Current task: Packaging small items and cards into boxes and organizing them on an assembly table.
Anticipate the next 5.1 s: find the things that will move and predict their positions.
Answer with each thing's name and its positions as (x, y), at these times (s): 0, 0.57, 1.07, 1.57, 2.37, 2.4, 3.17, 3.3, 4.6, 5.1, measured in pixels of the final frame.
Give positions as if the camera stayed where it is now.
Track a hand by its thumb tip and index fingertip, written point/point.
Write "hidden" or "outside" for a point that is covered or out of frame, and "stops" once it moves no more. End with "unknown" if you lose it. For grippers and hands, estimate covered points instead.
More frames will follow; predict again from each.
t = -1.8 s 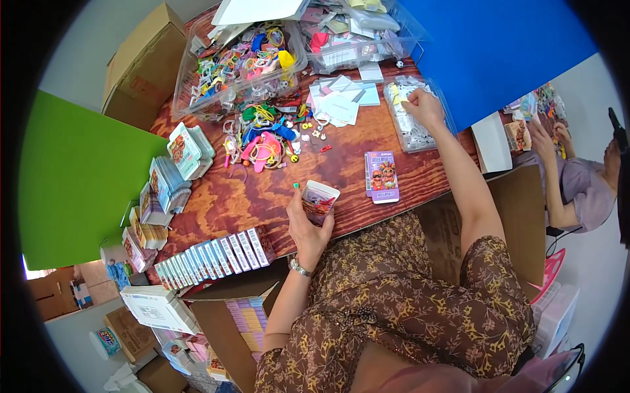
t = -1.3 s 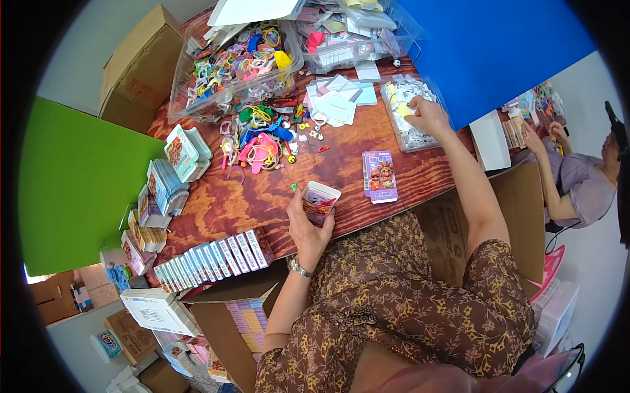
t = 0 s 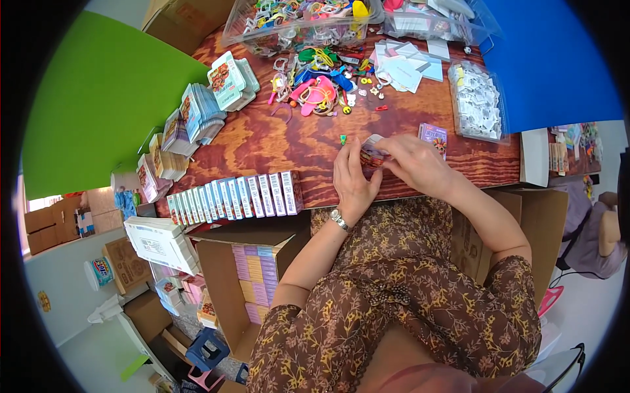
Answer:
purple printed small box: (372, 152) (362, 158) (370, 157) (374, 152) (374, 149) (374, 148) (377, 163) (377, 163) (383, 164) (391, 167)
left hand: (376, 168)/(358, 139) (373, 166)/(341, 141) (379, 166)/(352, 137) (381, 168)/(357, 136) (386, 166)/(351, 138) (384, 168)/(352, 140) (366, 176)/(360, 162) (365, 177)/(364, 166) (374, 183)/(376, 170) (381, 185)/(382, 170)
right hand: (390, 161)/(383, 145) (474, 102)/(477, 98) (478, 113)/(482, 110) (481, 106)/(481, 91) (390, 158)/(390, 142) (391, 159)/(391, 143) (391, 169)/(390, 156) (392, 169)/(392, 157) (404, 162)/(395, 155) (412, 166)/(407, 159)

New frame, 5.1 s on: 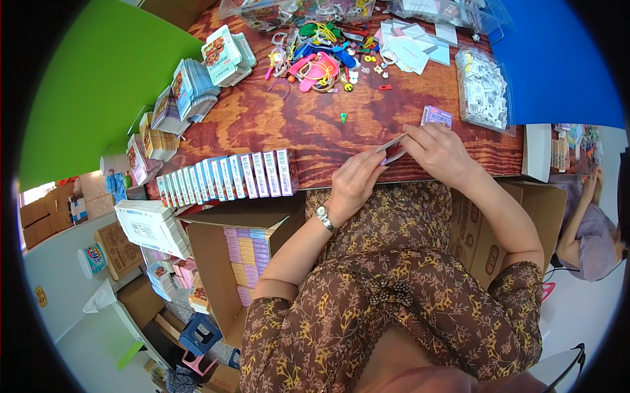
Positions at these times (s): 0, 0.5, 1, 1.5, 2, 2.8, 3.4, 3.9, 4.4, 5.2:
purple printed small box: (392, 149) (388, 150) (383, 151) (387, 150) (381, 146) (381, 156) (376, 157) (377, 156) (381, 146) (312, 169)
purple printed small box: (438, 119) (438, 119) (438, 119) (438, 119) (438, 119) (438, 119) (438, 119) (438, 119) (438, 119) (443, 136)
left hand: (381, 168)/(382, 152) (376, 169)/(378, 155) (373, 169)/(375, 155) (370, 168)/(371, 157) (372, 168)/(370, 158) (372, 165)/(370, 158) (372, 165)/(367, 151) (371, 166)/(374, 158) (372, 160)/(371, 149) (300, 163)/(299, 153)
right hand: (414, 149)/(408, 142) (412, 149)/(408, 140) (404, 156)/(402, 149) (409, 153)/(406, 145) (401, 152)/(394, 142) (398, 158)/(394, 152) (396, 164)/(382, 155) (395, 171)/(386, 161) (402, 160)/(393, 149) (437, 159)/(439, 128)

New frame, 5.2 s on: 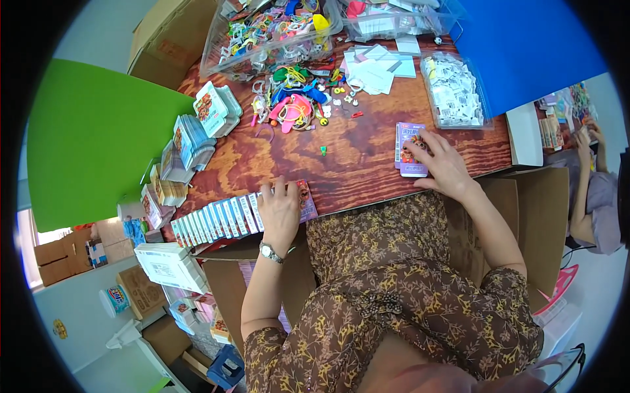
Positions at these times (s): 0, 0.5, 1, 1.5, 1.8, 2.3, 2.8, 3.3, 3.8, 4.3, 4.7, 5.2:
purple printed small box: (411, 149) (409, 145) (422, 153) (392, 156) (384, 160) (363, 153) (362, 141) (353, 155) (348, 166) (335, 174) (334, 182) (326, 160)
pale blue-white card: (375, 78) (375, 78) (375, 78) (375, 78) (375, 78) (376, 77) (381, 139) hidden hidden hidden hidden hidden
white trinket with cord loop: hidden hidden hidden hidden hidden hidden hidden hidden (304, 111) (307, 110) (303, 111) (338, 121)
left hand: (293, 196)/(290, 187) (390, 180)/(366, 134) (394, 177)/(383, 134) (382, 179)/(362, 140) (379, 183)/(357, 146) (373, 175)/(342, 142) (365, 163)/(340, 130) (365, 173)/(334, 145) (370, 188)/(344, 158) (371, 192)/(344, 161) (371, 192)/(343, 162) (366, 169)/(331, 145)
right hand: (420, 172)/(415, 141) (429, 136)/(421, 126) (418, 154)/(412, 139) (422, 105)/(417, 98) (393, 79)/(394, 70) (389, 80)/(389, 68) (396, 137)/(389, 130) (372, 98)/(371, 93) (361, 88)/(367, 82) (303, 114)/(306, 104) (296, 108)/(298, 101) (333, 117)/(329, 107)

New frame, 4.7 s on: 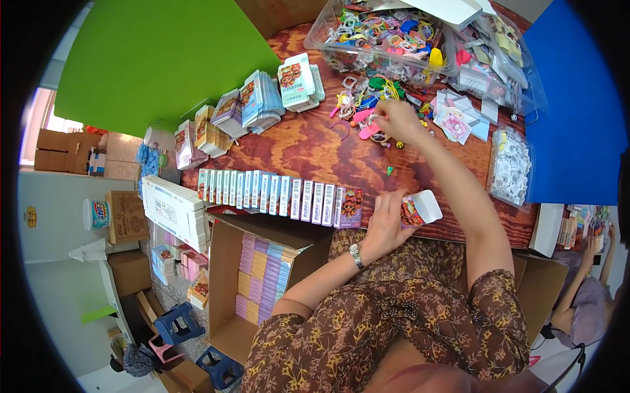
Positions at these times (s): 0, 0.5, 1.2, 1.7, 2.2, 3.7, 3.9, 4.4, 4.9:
purple printed small box: (418, 209) (412, 182) (408, 186) (423, 199) (427, 202) hidden (433, 206) (441, 201) (444, 201)
white trinket with cord loop: (378, 124) (420, 151) hidden hidden hidden hidden hidden hidden hidden
small yellow packet: hidden hidden hidden hidden (495, 134) (497, 175) (505, 174) (511, 183) (513, 185)
left hand: (414, 224)/(404, 188) (418, 202)/(398, 168) (418, 203)/(399, 167) (427, 214)/(418, 179) (428, 217)/(422, 181) unknown
right hand: (378, 119)/(381, 113) (428, 150)/(427, 139) (434, 192)/(434, 176) (504, 153)/(507, 152) (494, 133)/(496, 141) (499, 171)/(506, 167) (506, 174)/(509, 171) (516, 182)/(517, 176) (521, 182)/(522, 177)

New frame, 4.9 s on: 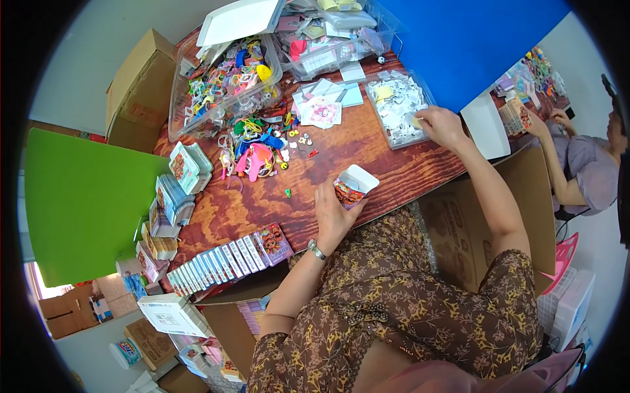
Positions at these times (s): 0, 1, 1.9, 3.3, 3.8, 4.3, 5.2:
purple printed small box: (353, 187) (336, 181) (352, 181) (345, 190) (347, 192) (345, 197) (268, 250)
small yellow packet: (417, 122) (345, 176) (357, 181) hidden hidden hidden hidden
left hand: (361, 201)/(336, 176) (356, 188)/(310, 165) (347, 198)/(343, 182) (349, 198)/(343, 192) (348, 201)/(349, 193) (346, 203)/(349, 196) (305, 271)/(297, 265)
right hand: (423, 114)/(421, 109) (362, 188)/(360, 173) (371, 183)/(367, 177) (368, 186)/(356, 178) (373, 200)/(360, 190) (376, 198)/(360, 182) (298, 247)/(284, 223)

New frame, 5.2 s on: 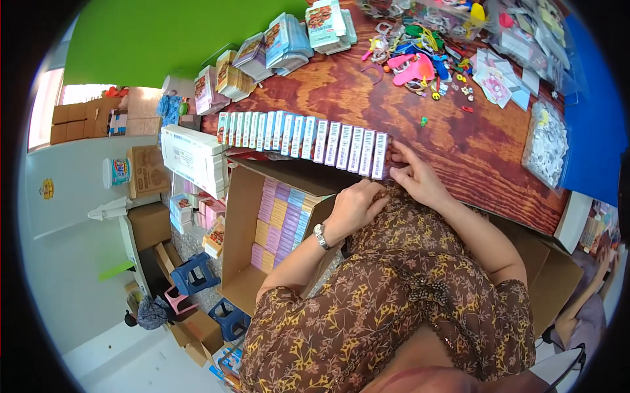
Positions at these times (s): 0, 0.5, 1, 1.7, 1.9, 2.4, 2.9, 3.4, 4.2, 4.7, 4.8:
bunch of flat yellow printed boxes: (226, 71) (226, 71) (226, 71) (230, 67) (233, 65) (230, 64) (230, 64) (230, 63) (439, 80) (479, 161) (468, 156)
left hand: (385, 199)/(382, 188) (393, 203)/(389, 190) (324, 57)/(324, 54) (241, 73)/(223, 69) (244, 75)/(228, 79) (237, 75)/(230, 78) (235, 73)/(229, 77) (233, 74)/(228, 78) (409, 110)/(418, 89) (471, 169)/(460, 137) (460, 163)/(450, 140)
right hand: (393, 172)/(395, 141) (387, 171)/(393, 138) (403, 170)/(407, 143) (411, 169)/(410, 152) stops

